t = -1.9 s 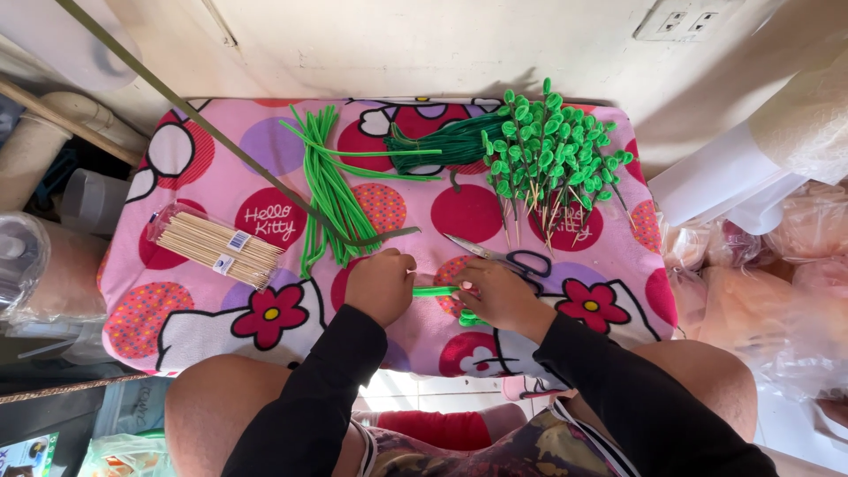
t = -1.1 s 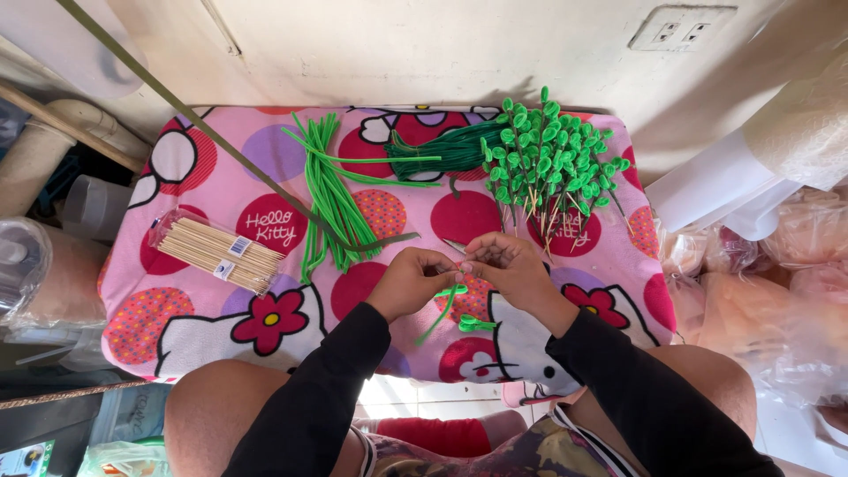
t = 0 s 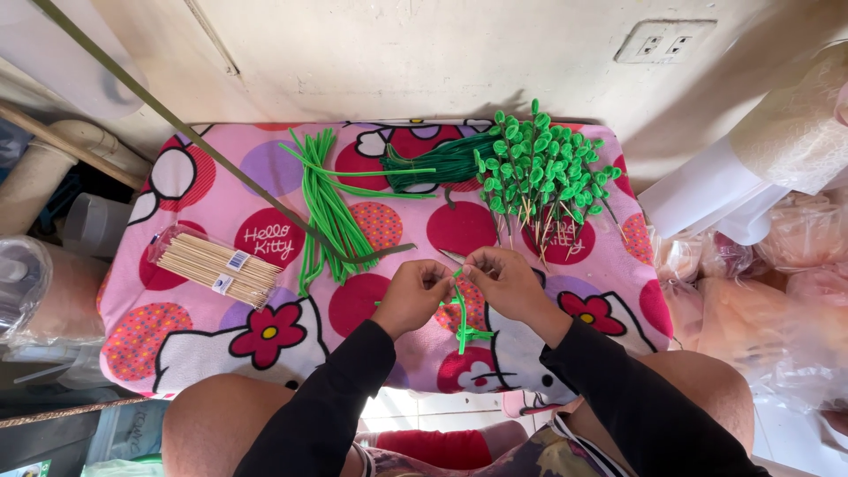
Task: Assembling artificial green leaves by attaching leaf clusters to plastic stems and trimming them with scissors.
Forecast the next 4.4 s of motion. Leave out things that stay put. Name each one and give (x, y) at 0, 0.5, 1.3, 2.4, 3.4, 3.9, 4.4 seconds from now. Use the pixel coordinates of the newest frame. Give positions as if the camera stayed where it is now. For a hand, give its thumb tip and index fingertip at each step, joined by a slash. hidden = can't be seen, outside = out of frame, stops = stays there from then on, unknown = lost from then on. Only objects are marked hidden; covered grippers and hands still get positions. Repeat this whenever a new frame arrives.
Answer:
short green pipe cleaner: (461, 305) (470, 294) (469, 270) (475, 278) (457, 264) (466, 301) (483, 275)
left hand: (452, 283)/(455, 282) (448, 275)/(454, 274) (438, 261)/(443, 262) (458, 282)/(463, 275) (451, 287)/(457, 287) (458, 286)/(461, 285) (459, 294)/(457, 295)
right hand: (467, 271)/(466, 274) (464, 270)/(463, 271) (468, 273)/(467, 276) (471, 279)/(469, 276) (464, 288)/(458, 280) (469, 286)/(460, 289) (474, 297)/(469, 298)

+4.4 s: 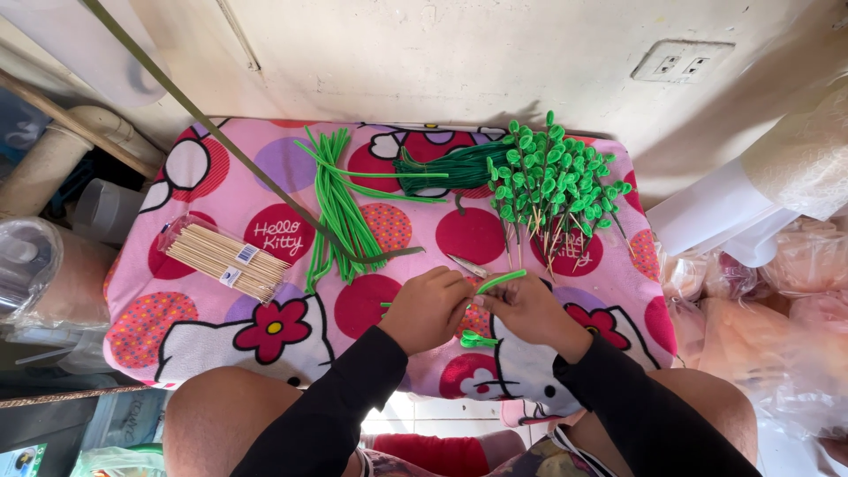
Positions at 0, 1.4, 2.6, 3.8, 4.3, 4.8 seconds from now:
short green pipe cleaner: (493, 282) (502, 266) (501, 307) (493, 292) (490, 315) (483, 322)
left hand: (468, 300)/(467, 301) (469, 284)/(477, 274) (486, 310)/(474, 328) (497, 296)/(499, 291) (493, 330)/(496, 325) (479, 341)/(485, 335)
right hand: (483, 304)/(477, 304) (494, 276)/(492, 277) (501, 315)/(499, 308) (500, 292)/(496, 296) (497, 310)/(493, 308) (488, 317)/(482, 304)

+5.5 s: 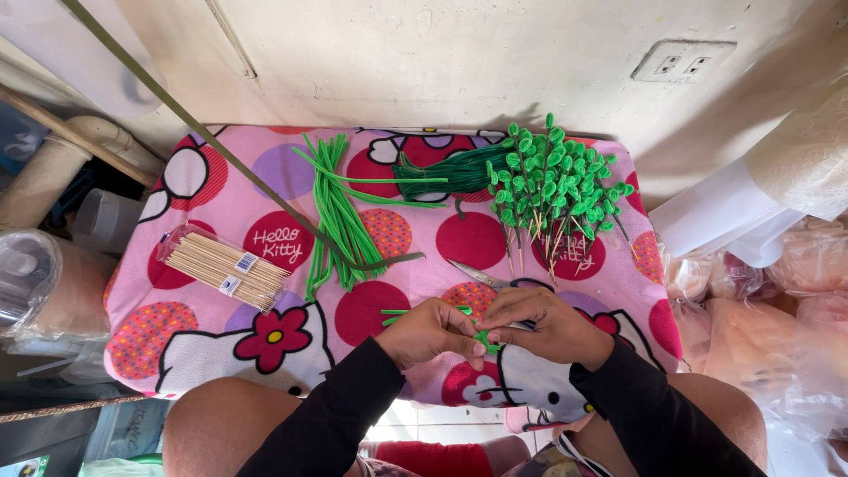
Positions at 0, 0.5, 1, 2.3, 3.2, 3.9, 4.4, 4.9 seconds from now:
short green pipe cleaner: (482, 334) (473, 319) (468, 316) (466, 305) (472, 335) stops
short green pipe cleaner: hidden hidden hidden hidden hidden (449, 300) (451, 336) (465, 347)
left hand: (484, 355)/(484, 345) (475, 324)/(477, 316) (465, 318)/(471, 314) (466, 305)/(471, 301) (454, 334)/(455, 327) (434, 302)/(438, 297) (470, 321)/(472, 314) (470, 325)/(470, 319)
right hand: (484, 337)/(478, 334) (476, 321)/(478, 322) (477, 317)/(481, 326) (480, 302)/(480, 318) (484, 335)/(481, 324) (469, 303)/(462, 298) (469, 302)/(472, 305) (469, 309)/(466, 304)

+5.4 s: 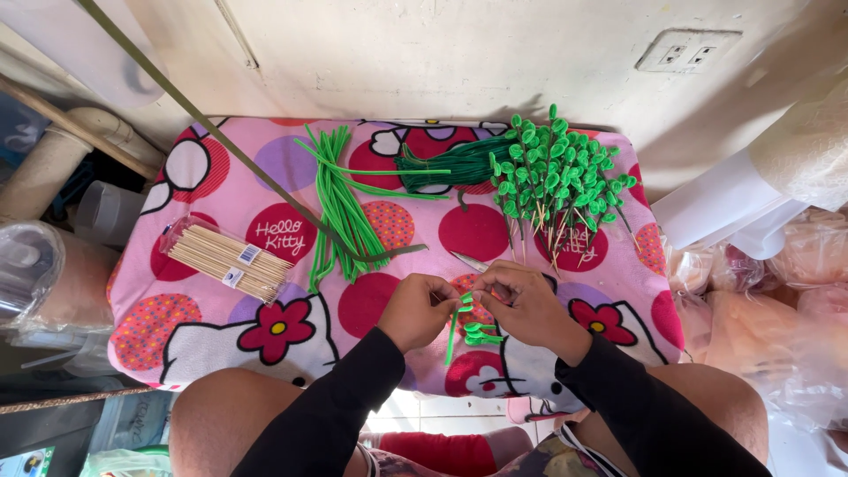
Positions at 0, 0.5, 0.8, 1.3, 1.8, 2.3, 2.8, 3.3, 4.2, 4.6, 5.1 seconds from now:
short green pipe cleaner: (454, 325) (472, 300) (467, 278) (482, 294) (488, 296) (467, 304) (471, 275) (484, 328) (498, 275) (491, 277) (495, 282)
left hand: (460, 307)/(460, 305) (457, 274)/(458, 269) (456, 273)/(460, 270) (466, 292)/(469, 315) (469, 296)/(469, 290) (459, 306)/(463, 307) (463, 307)/(470, 305) (463, 305)/(465, 304) (468, 297)/(469, 275) (481, 298)/(482, 287) (476, 302)/(478, 296)
right hand: (476, 295)/(476, 294) (462, 285)/(461, 281) (468, 279)/(463, 274) (477, 300)/(473, 297) (485, 300)/(480, 296) (478, 305)/(475, 306) (480, 296)/(469, 293) (477, 302)/(473, 311) (481, 294)/(483, 296) (476, 299)/(480, 313) (483, 296)/(484, 297)

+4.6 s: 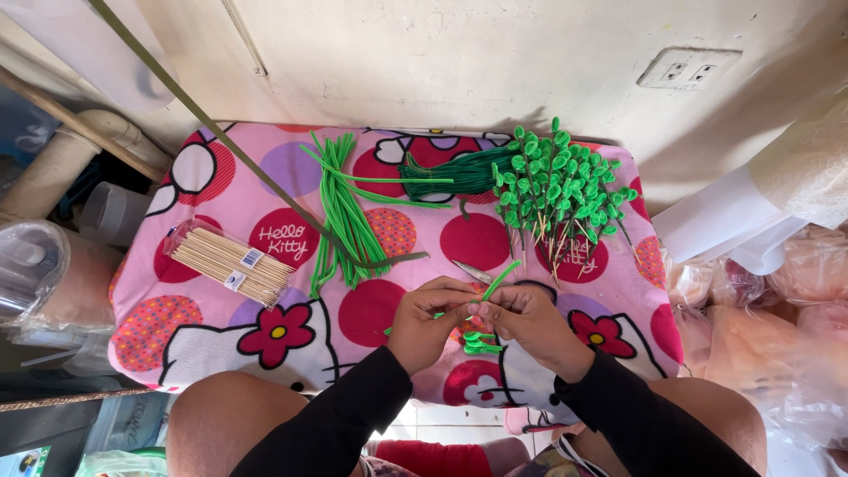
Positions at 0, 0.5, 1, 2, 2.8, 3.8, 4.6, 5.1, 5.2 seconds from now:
short green pipe cleaner: (493, 286) (497, 292) (478, 316) (493, 286) (485, 290) (483, 292) (477, 289) (479, 302) (479, 301)
left hand: (483, 307)/(484, 296) (477, 311)/(479, 304) (470, 338)/(481, 297) (466, 300)/(471, 293) (474, 287)/(475, 284) (472, 301)/(474, 291) (468, 295)/(471, 294) (469, 313)/(475, 312) (471, 311)/(475, 311)
right hand: (477, 308)/(481, 322) (485, 305)/(485, 306) (480, 332)/(479, 331) (482, 299)/(477, 298) (473, 297)/(474, 296) (484, 298)/(482, 299) (481, 293)/(475, 290) (491, 299)/(483, 299) (488, 299)/(482, 295)

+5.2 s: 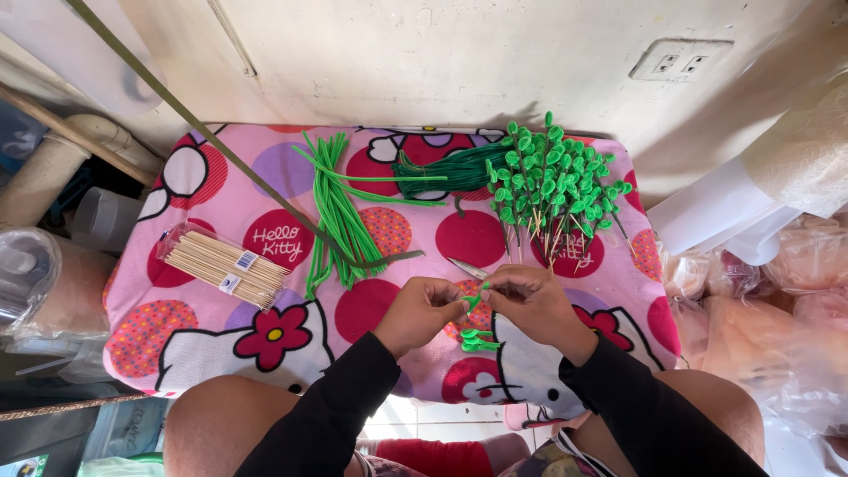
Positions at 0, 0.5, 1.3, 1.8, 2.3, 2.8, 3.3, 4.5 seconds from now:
short green pipe cleaner: (474, 298) (476, 303) (471, 322) (461, 312) (458, 316) (456, 312) (468, 318) (469, 327)
left hand: (467, 308)/(470, 308) (473, 317)/(477, 310) (468, 332)/(474, 326) (450, 312)/(453, 313) (457, 319)/(460, 318) (460, 319)/(466, 317) (458, 325)/(462, 325) (427, 304)/(430, 301)
right hand: (483, 296)/(477, 292) (483, 300)/(479, 297) (475, 322)/(468, 321) (473, 306)/(468, 314) (470, 320)/(467, 319) (478, 309)/(469, 302) (475, 316)/(494, 331) (469, 297)/(467, 293)

